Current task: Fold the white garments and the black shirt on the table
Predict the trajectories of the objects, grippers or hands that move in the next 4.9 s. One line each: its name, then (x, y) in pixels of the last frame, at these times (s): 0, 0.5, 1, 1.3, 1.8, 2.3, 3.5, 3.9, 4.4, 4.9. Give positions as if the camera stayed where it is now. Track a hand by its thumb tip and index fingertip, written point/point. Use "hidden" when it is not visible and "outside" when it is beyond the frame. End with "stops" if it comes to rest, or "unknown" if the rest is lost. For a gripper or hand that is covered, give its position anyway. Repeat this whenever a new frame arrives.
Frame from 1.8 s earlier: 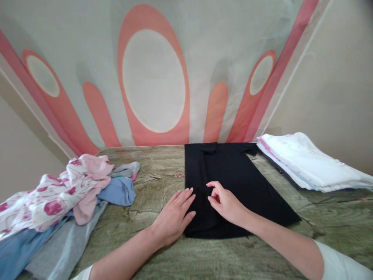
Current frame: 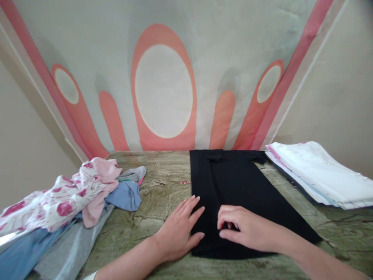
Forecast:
black T-shirt: (241, 195) (244, 193) (244, 193) (244, 193) (245, 197) (245, 197) (239, 215) (225, 202) (220, 189) (222, 189)
left hand: (201, 236)/(206, 210) (200, 269)/(207, 229) (203, 254)/(204, 245) (207, 251)/(205, 248) (212, 252)/(209, 256) (210, 251)/(210, 255) (202, 246)/(205, 249) (190, 166)/(188, 162) (190, 163)/(185, 157) (184, 159)/(182, 154)
right hand: (224, 234)/(219, 233) (222, 208)/(216, 207) (221, 206)/(221, 209) (219, 212)/(222, 215) (263, 257)/(255, 251) (257, 254)/(253, 254) unknown

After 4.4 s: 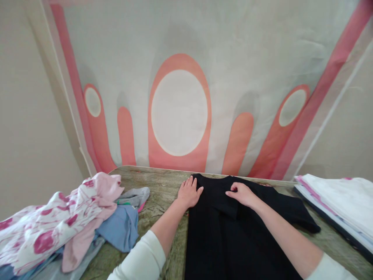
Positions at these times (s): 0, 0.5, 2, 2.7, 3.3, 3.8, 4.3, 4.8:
left hand: (202, 188)/(196, 179) (195, 182)/(193, 176) (190, 173)/(193, 174) (191, 172)/(192, 173) (196, 174)/(194, 168) (195, 172)/(195, 169) (195, 172)/(198, 170) (211, 191)/(210, 181)
right hand: (227, 192)/(233, 192) (228, 188)/(229, 186) (201, 178)/(202, 176) (202, 176)/(202, 176) (203, 177)/(202, 175) (203, 177)/(203, 173) (212, 172)/(207, 170) (210, 178)/(207, 173)

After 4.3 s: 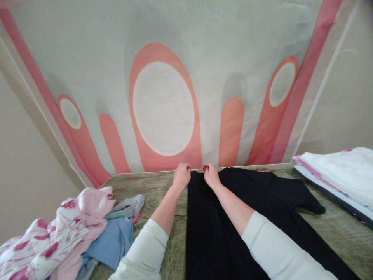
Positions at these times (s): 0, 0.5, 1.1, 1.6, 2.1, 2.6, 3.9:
black T-shirt: (246, 222) (243, 229) (245, 237) (251, 242) (251, 241) (250, 236) (252, 245)
left hand: (190, 170)/(192, 168) (208, 188)/(206, 177) (208, 181)/(207, 178) (219, 198)/(218, 190) (220, 199)/(219, 188) (225, 204)/(218, 184) (221, 199)/(220, 185)
right hand: (208, 167)/(203, 166) (206, 175)/(202, 170) (237, 182)/(232, 178) (232, 179)/(233, 178) (237, 179)/(236, 178) (235, 179)/(235, 182) (238, 207)/(232, 203)

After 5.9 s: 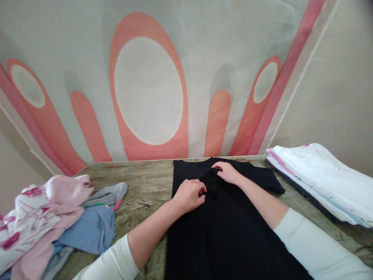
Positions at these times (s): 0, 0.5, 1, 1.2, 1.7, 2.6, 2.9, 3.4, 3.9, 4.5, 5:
left hand: (203, 196)/(206, 194) (204, 199)/(207, 198) (212, 200)/(215, 193) (209, 197)/(217, 188) (210, 199)/(219, 196) (213, 199)/(217, 191) (218, 208)/(221, 193) (194, 175)/(198, 170) (175, 161)/(175, 162) (175, 161)/(175, 163) (176, 161)/(177, 159)

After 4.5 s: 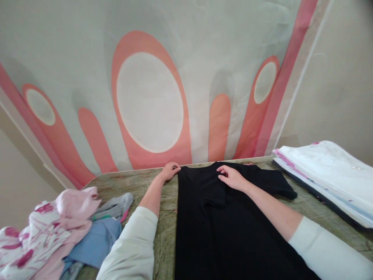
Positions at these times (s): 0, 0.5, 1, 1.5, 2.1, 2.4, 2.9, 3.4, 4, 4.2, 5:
black T-shirt: (233, 221) (232, 219) (233, 223) (234, 223) (234, 224) (235, 224) (235, 225) (234, 225) (234, 228) (235, 227) (234, 231)
left hand: (180, 168)/(179, 169) (181, 167)/(181, 166) (197, 179)/(198, 177) (186, 180)/(192, 173) (187, 176)/(187, 168) (175, 171)/(176, 167) (179, 175)/(178, 174) (179, 175)/(180, 175) (179, 176)/(179, 175) (179, 176)/(179, 174) (190, 177)/(188, 171)
right hand: (220, 176)/(218, 172) (220, 175)/(218, 172) (221, 174)/(218, 171) (214, 177)/(210, 174) (204, 198)/(197, 184) (204, 199)/(198, 183) unknown

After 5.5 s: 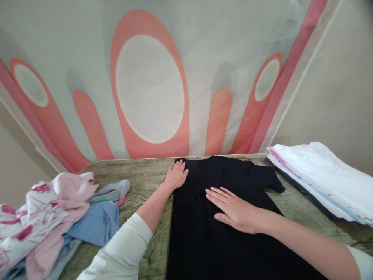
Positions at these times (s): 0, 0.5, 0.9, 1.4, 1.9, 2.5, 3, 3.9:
black T-shirt: (226, 218) (226, 218) (226, 218) (226, 218) (226, 218) (225, 215) (224, 215) (231, 226)
left hand: (187, 171)/(186, 164) (194, 176)/(193, 168) (194, 175)/(195, 168) (194, 175)/(194, 167) (195, 176)/(195, 167) (190, 172)/(188, 164) (184, 164)/(181, 158) (198, 192)/(197, 181)
right hand: (216, 218)/(205, 197) (218, 183)/(214, 171) (230, 177)/(229, 168) (230, 165)/(229, 158) (238, 173)/(235, 166) (214, 170)/(216, 167) (215, 168)/(217, 170) (220, 167)/(218, 163)

